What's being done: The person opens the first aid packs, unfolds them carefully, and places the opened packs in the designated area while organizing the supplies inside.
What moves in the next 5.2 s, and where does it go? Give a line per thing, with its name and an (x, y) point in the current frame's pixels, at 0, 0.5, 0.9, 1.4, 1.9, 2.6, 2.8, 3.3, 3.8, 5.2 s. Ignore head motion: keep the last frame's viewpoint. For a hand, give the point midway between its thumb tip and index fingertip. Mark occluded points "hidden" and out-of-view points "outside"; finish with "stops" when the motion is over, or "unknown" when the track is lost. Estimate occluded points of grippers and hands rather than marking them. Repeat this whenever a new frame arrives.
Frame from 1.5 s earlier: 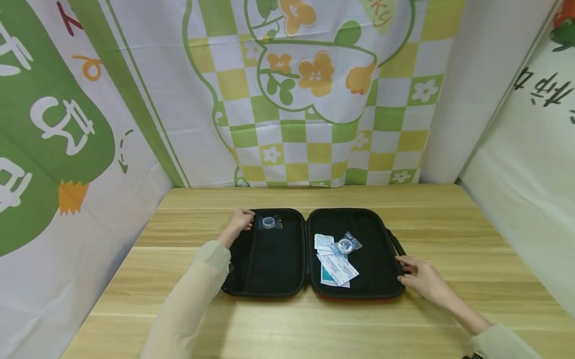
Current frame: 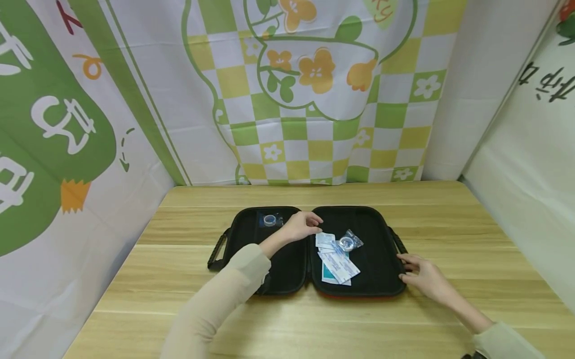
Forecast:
tape roll in clear wrapper: (347, 242) (347, 242) (349, 243) (349, 243) (349, 244) (346, 242) (344, 239) (333, 231) (311, 228) (253, 227)
left hand: (325, 226) (344, 236) (352, 239) (354, 243) (353, 246) (351, 243) (350, 241) (338, 232) (316, 228) (259, 228)

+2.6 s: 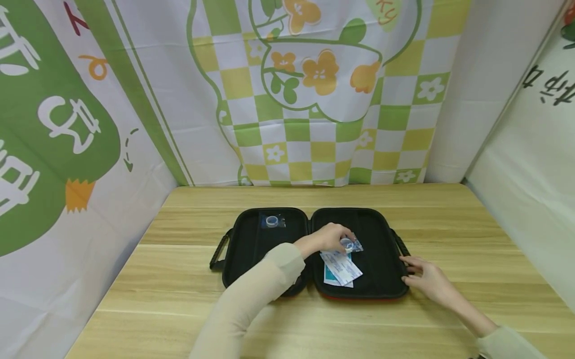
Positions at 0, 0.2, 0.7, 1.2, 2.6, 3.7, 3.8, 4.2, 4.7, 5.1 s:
tape roll in clear wrapper: (349, 243) (346, 240) (335, 232) (313, 229) (255, 228) (240, 232) (241, 232) (245, 236) (250, 236) (253, 236)
left hand: (354, 245) (352, 243) (340, 233) (319, 230) (261, 229) (245, 231) (246, 231) (251, 235) (255, 236) (258, 236)

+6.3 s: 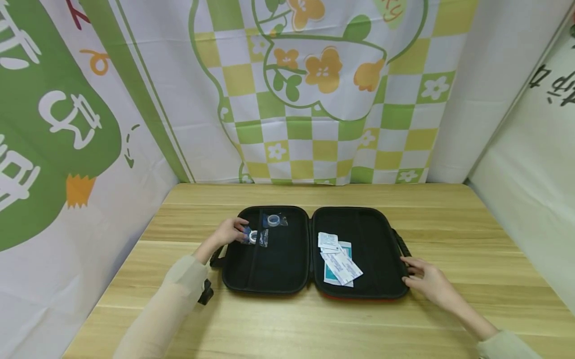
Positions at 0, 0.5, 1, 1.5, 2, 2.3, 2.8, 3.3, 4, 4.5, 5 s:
tape roll in clear wrapper: (255, 236) (264, 235) (271, 233) stops
left hand: (254, 228) (258, 230) (264, 229) (266, 229) (261, 225) (264, 218) (289, 223) (313, 230) (326, 238) (330, 241) (331, 242)

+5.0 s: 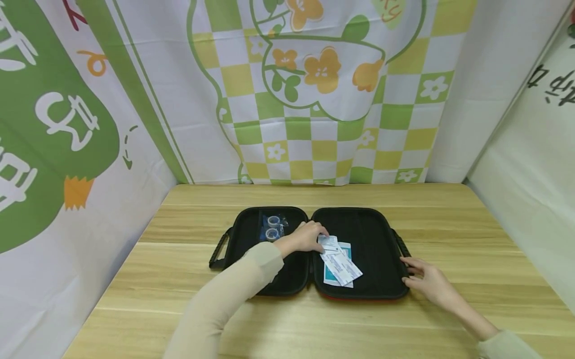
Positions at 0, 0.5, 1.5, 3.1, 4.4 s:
small white and teal wipe packet: (328, 242) (329, 240) (320, 228) (260, 233) (244, 248)
left hand: (330, 243) (331, 237) (322, 220) (262, 223) (246, 240)

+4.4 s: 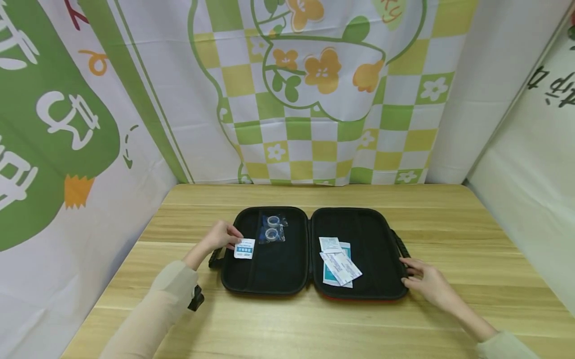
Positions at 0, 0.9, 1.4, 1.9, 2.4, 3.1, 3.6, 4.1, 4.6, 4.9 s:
small white and teal wipe packet: (243, 248) (255, 252) (255, 250) (258, 249) (266, 252) (269, 252) stops
left hand: (246, 240) (258, 244) (255, 242) (260, 242) (261, 244) (263, 243) (258, 232) (274, 224) (305, 229) (319, 232)

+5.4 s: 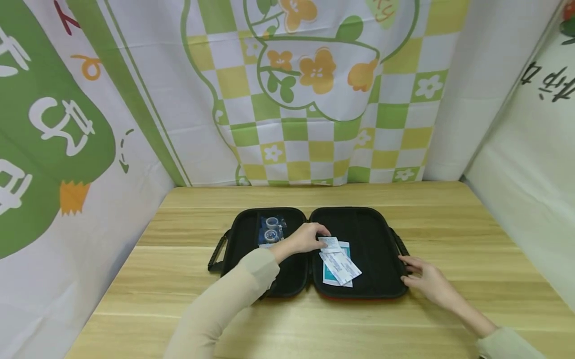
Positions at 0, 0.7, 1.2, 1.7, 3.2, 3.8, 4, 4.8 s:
small white and teal wipe packet: (330, 244) (331, 245) (331, 245) (332, 245) (327, 228) (306, 224) (300, 226) (276, 235)
left hand: (331, 240) (334, 244) (334, 247) (334, 248) (329, 220) (307, 217) (301, 218) (275, 225)

